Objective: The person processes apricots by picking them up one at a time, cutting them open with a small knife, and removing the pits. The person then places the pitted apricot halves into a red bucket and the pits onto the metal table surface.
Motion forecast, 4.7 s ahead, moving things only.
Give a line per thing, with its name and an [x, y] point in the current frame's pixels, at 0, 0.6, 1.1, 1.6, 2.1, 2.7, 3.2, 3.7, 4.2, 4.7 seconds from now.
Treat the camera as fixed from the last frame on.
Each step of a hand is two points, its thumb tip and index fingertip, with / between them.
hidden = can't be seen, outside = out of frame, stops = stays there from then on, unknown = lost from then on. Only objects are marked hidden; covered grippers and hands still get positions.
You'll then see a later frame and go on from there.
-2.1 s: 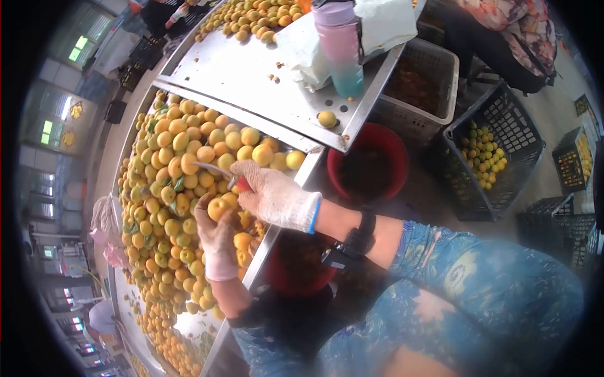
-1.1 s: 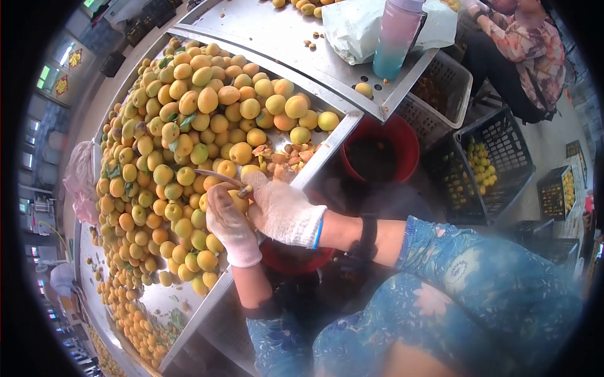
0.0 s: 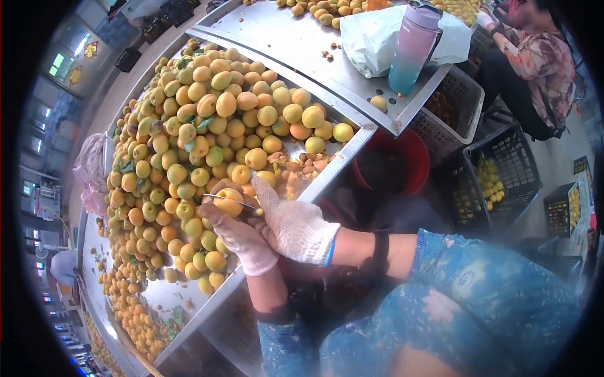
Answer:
small curved knife with red handle: [253, 208] [262, 196] [263, 199] [275, 182] [300, 156] [345, 111] [333, 125] [314, 105] [313, 139] [362, 90]
orange-yellow apricot: [228, 202] [242, 189] [253, 192] [267, 186] [244, 202] [285, 207] [299, 210] [300, 214] [293, 219] hidden
left hand: [198, 207]/[227, 183] [225, 187]/[244, 177] [252, 188]/[254, 179] [269, 196]/[258, 182] [213, 201]/[232, 177] [264, 181]/[284, 187] [286, 186]/[296, 188] [288, 188]/[302, 194] [286, 187]/[285, 185] [224, 203]/[224, 191]
right hand: [258, 219]/[262, 177] [266, 208]/[271, 168] [277, 211]/[278, 187] [276, 204]/[276, 200] [269, 213]/[262, 185] [327, 99]/[302, 114] [307, 127]/[298, 132] [291, 119]/[280, 137] [298, 116]/[292, 132] [342, 79]/[338, 84]

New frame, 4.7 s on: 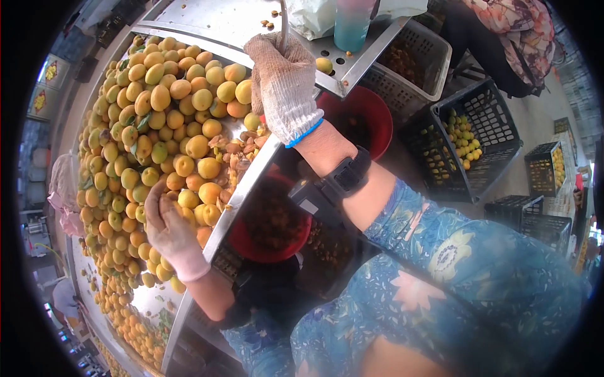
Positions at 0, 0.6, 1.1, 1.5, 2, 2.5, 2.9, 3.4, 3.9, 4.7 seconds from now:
small curved knife with red handle: [282, 52] [297, 62] [273, 53] [196, 155] [183, 187] [192, 197] [191, 205] [192, 209] [191, 209] [176, 192]
yellow-green apricot: [252, 122] [252, 122] [232, 121] [176, 178] [181, 202] [186, 210] [171, 207] [165, 208] [163, 210] [182, 199]
left hand: [164, 202]/[162, 189] [200, 185]/[189, 172] [241, 122]/[229, 110] [164, 195]/[173, 163] [156, 207]/[181, 179] [163, 207]/[186, 194] [151, 209]/[168, 184] [146, 218]/[163, 183] [151, 213]/[168, 186] [181, 195]/[184, 188]
right hand: [256, 44]/[253, 51] [295, 35]/[289, 36] [261, 60]/[259, 59] [201, 167]/[191, 131] [198, 202]/[183, 163] [204, 212]/[197, 187] [197, 217]/[190, 169] [196, 220]/[194, 175] [202, 221]/[200, 178] [202, 209]/[198, 181]

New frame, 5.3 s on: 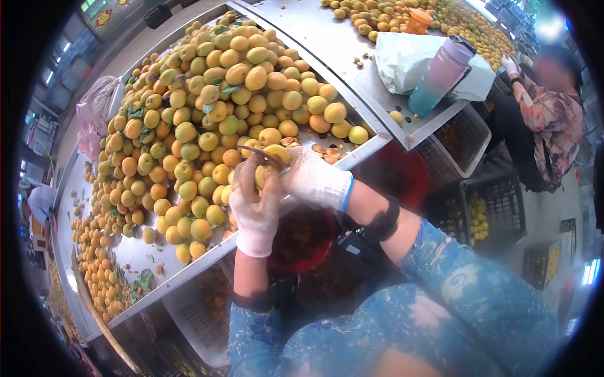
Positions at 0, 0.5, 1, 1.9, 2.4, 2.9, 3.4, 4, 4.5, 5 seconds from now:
small curved knife with red handle: [276, 160] [299, 138] [363, 110] [355, 112] [321, 134] [399, 89] [395, 91] [390, 82] [349, 93] [271, 159]
yellow-green apricot: [271, 164] [247, 179] [291, 189] [293, 187] [275, 188] hidden hidden hidden hidden hidden
yellow apricot: hidden hidden hidden hidden hidden hidden hidden [329, 100] [303, 120] [258, 168]
left hand: [270, 177]/[259, 155] [221, 162]/[240, 151] [265, 162]/[292, 177] [274, 156]/[290, 157] [266, 159]/[271, 160] [277, 173]/[274, 162] [261, 174]/[253, 173] [320, 136]/[328, 99] [306, 113]/[303, 110] [240, 152]/[259, 148]
right hand: [267, 174]/[267, 174] [281, 146]/[282, 145] [351, 93]/[329, 110] [347, 95]/[334, 114] [324, 102]/[318, 121] [390, 71]/[383, 82] [386, 89]/[383, 97] [390, 86]/[389, 71] [350, 113]/[340, 104] [277, 177]/[275, 138]

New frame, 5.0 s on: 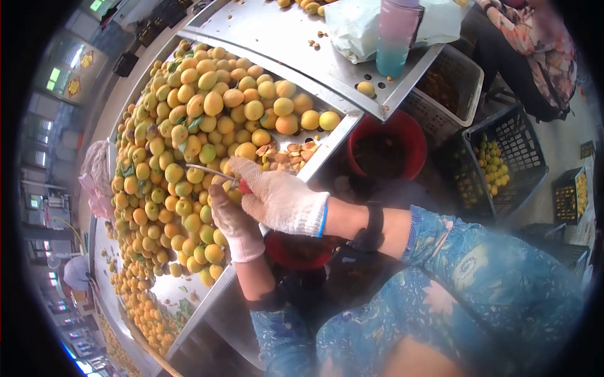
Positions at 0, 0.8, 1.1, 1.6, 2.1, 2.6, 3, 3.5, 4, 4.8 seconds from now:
small curved knife with red handle: [237, 182] [233, 206] [239, 203] [241, 206] [236, 205] [231, 211] [238, 201] [241, 203] [249, 180] [238, 185]
yellow apricot: [232, 192] [219, 213] [211, 201] [215, 199] [219, 198] [214, 201] [244, 196] [237, 201] [239, 192] [229, 195]
left hand: [208, 186]/[230, 171] [190, 207]/[215, 193] [214, 196]/[212, 185] [197, 209]/[220, 182] [205, 201]/[214, 191] [193, 207]/[210, 186] [253, 190]/[246, 186] [232, 202]/[231, 194] [242, 201]/[232, 184] [207, 188]/[220, 172]
right hand: [247, 197]/[236, 161] [249, 229]/[249, 227] [238, 214]/[245, 178] [241, 215]/[248, 184] [246, 216]/[245, 173] [248, 220]/[238, 182] [261, 209]/[261, 202] [259, 214]/[260, 210] [256, 207]/[259, 213] [235, 205]/[232, 192]

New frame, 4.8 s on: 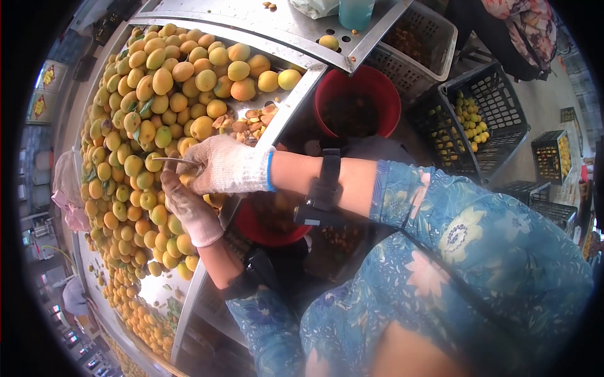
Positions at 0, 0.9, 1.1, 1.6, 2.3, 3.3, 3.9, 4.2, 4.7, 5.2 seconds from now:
small curved knife with red handle: [193, 164] [186, 170] [194, 146] [247, 43] [241, 89] [265, 80] [281, 67] [272, 81] [262, 112] [249, 113]
yellow apricot: [187, 177] [188, 183] [189, 185] [235, 182] [248, 198] hidden hidden hidden [267, 251] hidden
left hand: [160, 175]/[175, 154] [179, 172]/[181, 160] [152, 178]/[185, 162] [194, 161]/[233, 156] [211, 160]/[245, 157] [299, 219]/[299, 211] [268, 192]/[264, 193] [266, 194]/[263, 196] [255, 251]/[257, 245] [194, 325]/[191, 322]
right hand: [192, 187]/[189, 173] [201, 188]/[203, 176] [182, 151]/[185, 150] [224, 34]/[202, 73] [227, 53]/[217, 91] [259, 31]/[245, 43] [271, 23]/[264, 36] [260, 32]/[254, 45] [233, 61]/[237, 73] [224, 92]/[225, 95]

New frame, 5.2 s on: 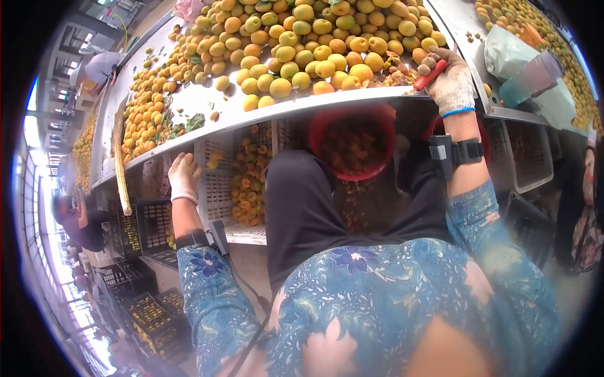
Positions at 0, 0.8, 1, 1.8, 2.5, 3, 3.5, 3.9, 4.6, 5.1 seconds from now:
small curved knife with red handle: [434, 72] [526, 77] [526, 76] [512, 63] [466, 37] [394, 41] [386, 40] [385, 46] [374, 57] [382, 55]
yellow-green apricot: [479, 84] [479, 84] [472, 83] [447, 81] [429, 31] [367, 43] [362, 47] [382, 43] [371, 40] [371, 31]
left hand: [190, 154]/[187, 153] [455, 61]/[464, 56] [469, 81]/[468, 73] [439, 84]/[441, 74] [420, 39]/[415, 22] [379, 54]/[370, 40] [344, 33]/[362, 44] [381, 35]/[374, 38] [379, 40]/[366, 37] [344, 21]/[369, 31]
right hand: [437, 47]/[433, 48] [519, 69]/[521, 68] [527, 71]/[523, 68] [511, 58]/[505, 59] [469, 43]/[458, 40] [394, 56]/[404, 33] [381, 50]/[385, 35] [389, 60]/[393, 39] [377, 76]/[369, 77] [382, 59]/[386, 66]

